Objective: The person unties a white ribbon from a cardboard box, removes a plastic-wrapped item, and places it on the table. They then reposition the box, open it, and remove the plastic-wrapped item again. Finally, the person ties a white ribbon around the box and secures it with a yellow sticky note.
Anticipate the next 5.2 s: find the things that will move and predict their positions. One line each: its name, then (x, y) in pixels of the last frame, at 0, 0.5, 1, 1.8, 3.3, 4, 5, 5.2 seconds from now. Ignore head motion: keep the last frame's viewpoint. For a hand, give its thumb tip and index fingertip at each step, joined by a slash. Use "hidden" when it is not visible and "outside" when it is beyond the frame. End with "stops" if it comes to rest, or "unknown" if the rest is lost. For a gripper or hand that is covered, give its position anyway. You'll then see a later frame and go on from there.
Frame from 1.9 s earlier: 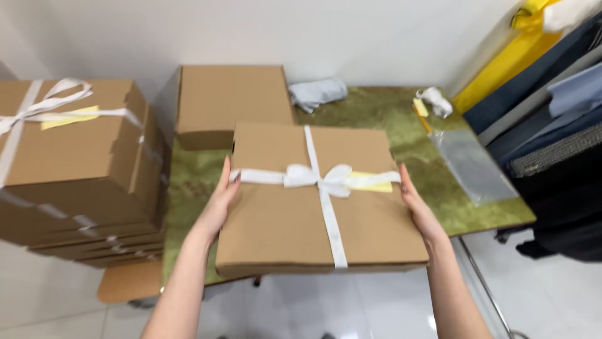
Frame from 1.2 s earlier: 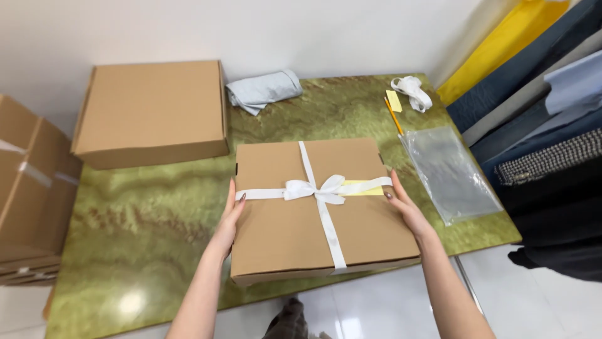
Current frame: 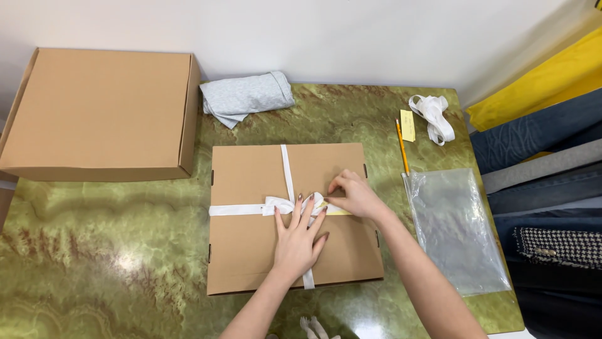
long white ribbon: (294, 204) (295, 204) (295, 202) (296, 200) (296, 212) (295, 217) (306, 226) (302, 226)
yellow sticky note: (337, 209) (334, 207) (345, 211) (414, 137) (406, 130) stops
left hand: (325, 234)/(325, 210) (327, 232)/(327, 208) (328, 230)/(328, 206) (326, 195)/(322, 170) (297, 227)/(298, 209) (295, 231)/(295, 211) (302, 237)/(304, 217) (300, 238)/(299, 217)
right hand: (330, 202)/(331, 193) (327, 204)/(327, 194) (328, 202)/(330, 200) (421, 123)/(423, 127) (303, 226)/(308, 227) (309, 234)/(312, 239) (355, 271)/(356, 276) (380, 293)/(381, 297)

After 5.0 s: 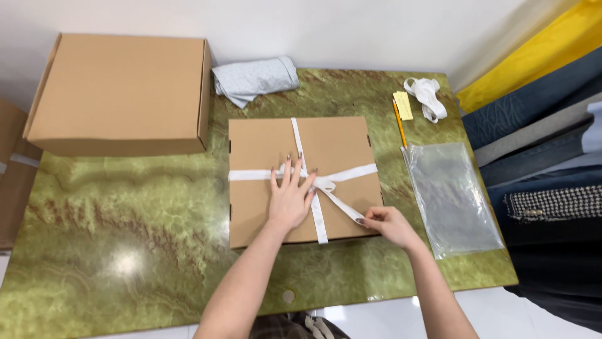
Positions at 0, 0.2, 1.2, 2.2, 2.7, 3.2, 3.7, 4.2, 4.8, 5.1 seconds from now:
long white ribbon: (317, 183) (314, 183) (303, 180) stops
left hand: (315, 191)/(315, 173) (313, 191)/(311, 174) (298, 187)/(297, 172) (292, 181)/(288, 182) (292, 193)/(283, 189) (234, 199)/(231, 204) (270, 196)/(264, 177) (293, 183)/(291, 177) (290, 183)/(291, 175) (288, 182)/(289, 175)
right hand: (364, 223)/(365, 227) (387, 241)/(388, 244) (305, 188)/(312, 166) (304, 185)/(312, 167) (305, 186)/(312, 166) (307, 188)/(313, 166) (307, 186)/(312, 171) (311, 188)/(316, 188) (310, 185)/(308, 180) (310, 184)/(311, 181)

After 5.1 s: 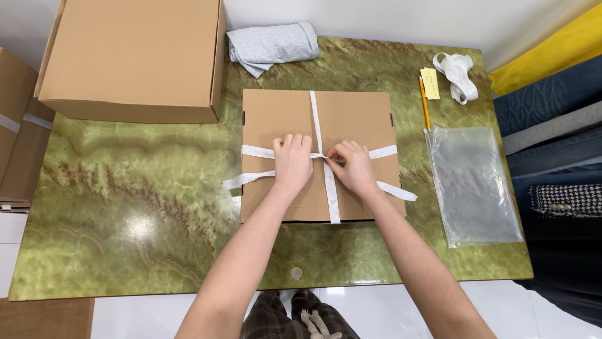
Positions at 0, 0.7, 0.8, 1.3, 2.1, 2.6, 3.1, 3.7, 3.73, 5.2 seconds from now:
left hand: (304, 159)/(305, 151) (322, 158)/(313, 156) (320, 158)/(314, 158) (317, 153)/(314, 157) (319, 152)/(320, 155) (328, 140)/(322, 151) (312, 121)/(310, 129) (324, 146)/(324, 148) (325, 145)/(325, 146) (327, 172)/(321, 171)
right hand: (327, 162)/(329, 159) (325, 159)/(328, 154) (326, 161)/(328, 153) (328, 163)/(330, 157) (328, 164)/(333, 161) (325, 154)/(327, 133) (355, 118)/(348, 137) (357, 123)/(375, 111) (355, 127)/(370, 114) (326, 149)/(324, 148)

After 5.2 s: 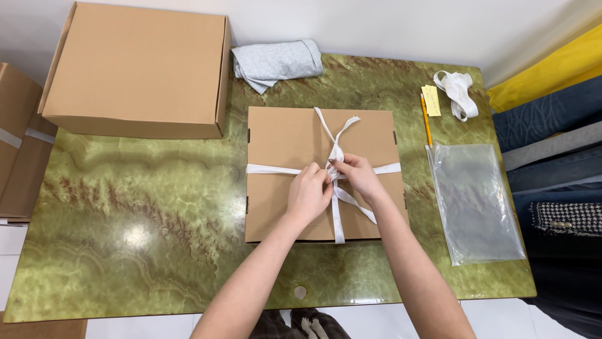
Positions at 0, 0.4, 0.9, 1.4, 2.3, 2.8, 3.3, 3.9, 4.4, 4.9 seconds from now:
left hand: (330, 187)/(324, 186) (326, 184)/(322, 185) (330, 152)/(334, 136) (317, 191)/(313, 170) (327, 187)/(317, 184) (323, 182)/(314, 184) (325, 182)/(318, 183) (315, 175)/(312, 175) (303, 173)/(299, 173) (260, 173)/(255, 174)
right hand: (330, 164)/(327, 163) (335, 172)/(334, 156) (350, 152)/(348, 158) (356, 158)/(367, 142) (322, 167)/(334, 169) (349, 65)/(342, 73) (336, 194)/(341, 191) (292, 302)/(288, 293) (343, 181)/(347, 171) (404, 166)/(407, 167)

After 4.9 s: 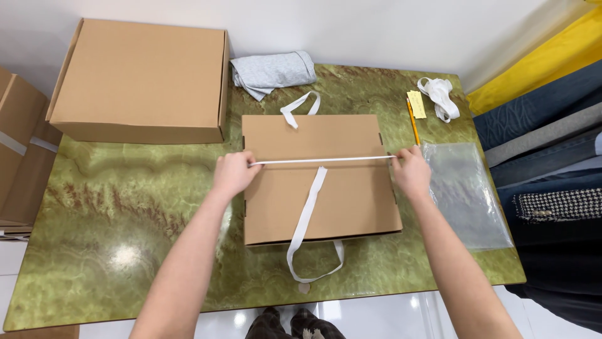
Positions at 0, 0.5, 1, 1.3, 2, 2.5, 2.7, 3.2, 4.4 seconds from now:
long white ribbon: (322, 160) (322, 149) (333, 117) (354, 113) (397, 76) (364, 115) (330, 128) (345, 96) (345, 108)
left hand: (261, 169)/(257, 170) (224, 156)/(222, 159) (230, 98)/(236, 124) (264, 64)/(274, 88) outside/(375, 13) (331, 77)/(345, 96) (285, 101)/(296, 110) (322, 111)/(333, 107) (357, 119)/(352, 102)
right hand: (394, 160)/(396, 162) (426, 149)/(427, 154) (443, 123)/(432, 131) (462, 76)/(449, 90) outside outside/(395, 27) (391, 47)/(396, 68) (361, 36)/(359, 59) (346, 115)/(337, 134)

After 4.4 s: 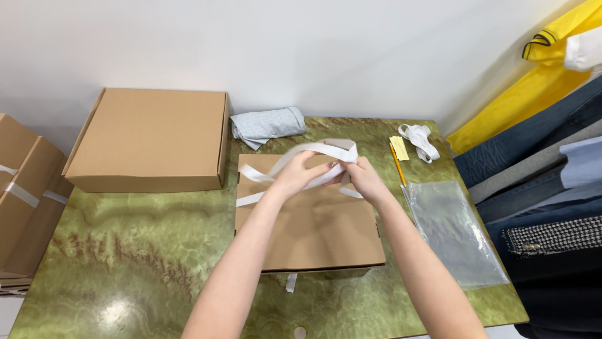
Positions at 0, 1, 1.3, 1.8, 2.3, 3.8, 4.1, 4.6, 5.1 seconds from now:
long white ribbon: (327, 155) (329, 119) (354, 104) (362, 124) (390, 87) (507, 117) (471, 117) (397, 129) (385, 137)
left hand: (337, 165)/(333, 150) (260, 117)/(268, 151) (304, 91)/(302, 134) (250, 155)/(253, 177) (282, 74)/(269, 122) (397, 109)/(395, 133) (406, 92)/(388, 86) (399, 101)/(382, 111) (427, 98)/(418, 103)
right hand: (329, 161)/(322, 178) (380, 100)/(354, 128) (405, 94)/(376, 112) (455, 95)/(427, 101) (488, 74)/(469, 92) outside (589, 131)/(583, 143) (415, 204)/(415, 212) (366, 168)/(371, 114)

